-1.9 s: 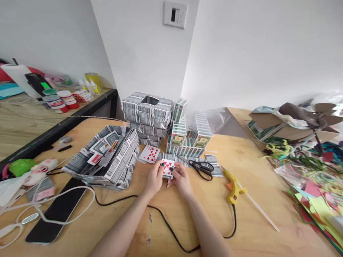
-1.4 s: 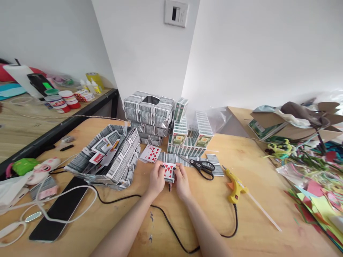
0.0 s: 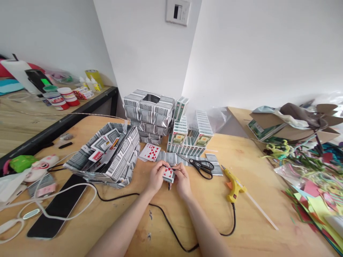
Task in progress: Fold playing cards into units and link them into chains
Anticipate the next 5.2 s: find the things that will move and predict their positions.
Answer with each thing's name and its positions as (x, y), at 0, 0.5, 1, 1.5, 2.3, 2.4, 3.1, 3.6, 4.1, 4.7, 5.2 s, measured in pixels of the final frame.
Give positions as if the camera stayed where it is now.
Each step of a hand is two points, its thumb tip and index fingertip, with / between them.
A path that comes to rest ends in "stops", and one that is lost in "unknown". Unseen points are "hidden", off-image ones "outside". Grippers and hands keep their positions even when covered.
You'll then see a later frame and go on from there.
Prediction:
folded playing card unit: (169, 174) (168, 176) (169, 172) (170, 172) (170, 176) (170, 175) (172, 166) (170, 167) (170, 168) stops
right hand: (174, 170)/(176, 170) (172, 167)/(168, 174) (174, 167)/(172, 175) (173, 168)/(170, 173) (172, 172)/(168, 176) (173, 173)/(167, 174) (175, 168)/(175, 165) (173, 170)/(173, 163) (174, 171)/(172, 167) (177, 167)/(176, 168) (179, 167)/(176, 168)

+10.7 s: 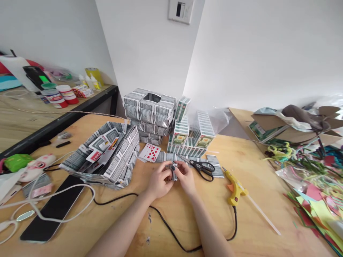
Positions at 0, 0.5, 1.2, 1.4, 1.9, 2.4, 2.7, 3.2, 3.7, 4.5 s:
folded playing card unit: (174, 171) (176, 173) (177, 173) (177, 173) (175, 169) (174, 167) stops
left hand: (170, 180)/(169, 182) (175, 181)/(172, 180) (175, 180)/(177, 178) (174, 179)/(175, 178) (172, 169)/(173, 173) (171, 173)/(168, 171) (167, 172)/(170, 172) (167, 174)/(173, 160) stops
right hand: (174, 168)/(174, 163) (176, 168)/(176, 164) (176, 168)/(175, 166) (175, 168)/(175, 164) (173, 175)/(179, 161) (172, 176)/(178, 158) (178, 169)/(179, 158) (177, 167)/(174, 162) (176, 167)/(174, 166) (177, 166)/(174, 175)

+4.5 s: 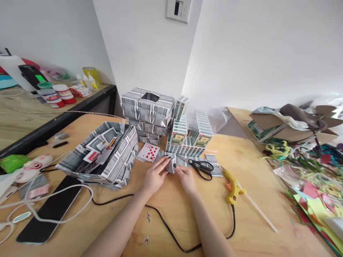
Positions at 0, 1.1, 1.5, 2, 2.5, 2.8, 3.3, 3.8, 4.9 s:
folded playing card unit: (171, 165) (170, 164) (168, 168) (165, 171) (166, 168) (170, 160) stops
red hearts playing card: (150, 152) (150, 152) (150, 152) (150, 152) (150, 152) (150, 152) (149, 151) (174, 165) (171, 171)
left hand: (165, 171)/(171, 159) (164, 170)/(170, 158) (165, 167)/(168, 159) (163, 163)/(162, 168) (162, 165)/(160, 173) (148, 159)/(149, 158) (154, 160)/(153, 152) (166, 172)/(173, 169) (145, 159)/(146, 148)
right hand: (176, 166)/(173, 175) (172, 170)/(168, 165) (172, 169)/(170, 169) (167, 175)/(167, 173) (165, 173)/(166, 175) (173, 166)/(173, 172) (177, 165)/(175, 168) (181, 163)/(170, 166) (177, 165)/(172, 166)

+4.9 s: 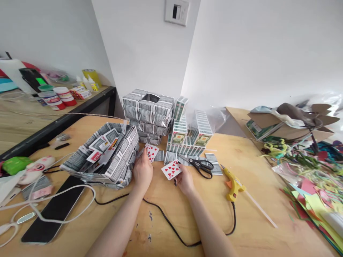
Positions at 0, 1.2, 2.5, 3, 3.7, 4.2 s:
red hearts playing card: (171, 170) (175, 160) (171, 164) stops
red hearts playing card: (151, 152) (171, 168) (178, 163) (178, 164) (164, 165) (164, 165)
left hand: (147, 159)/(146, 148) (168, 167)/(171, 164) (164, 164)/(163, 166) stops

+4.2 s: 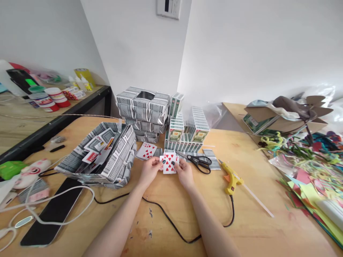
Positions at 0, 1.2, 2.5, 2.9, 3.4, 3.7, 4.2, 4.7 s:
red hearts playing card: (162, 163) (162, 163) (176, 163) stops
right hand: (174, 163)/(172, 162) (173, 163)/(172, 161) (172, 165)/(172, 167) (172, 166)/(174, 169) (172, 166)/(174, 170) (172, 166)/(173, 169) (172, 165)/(174, 167) (171, 167)/(173, 171)

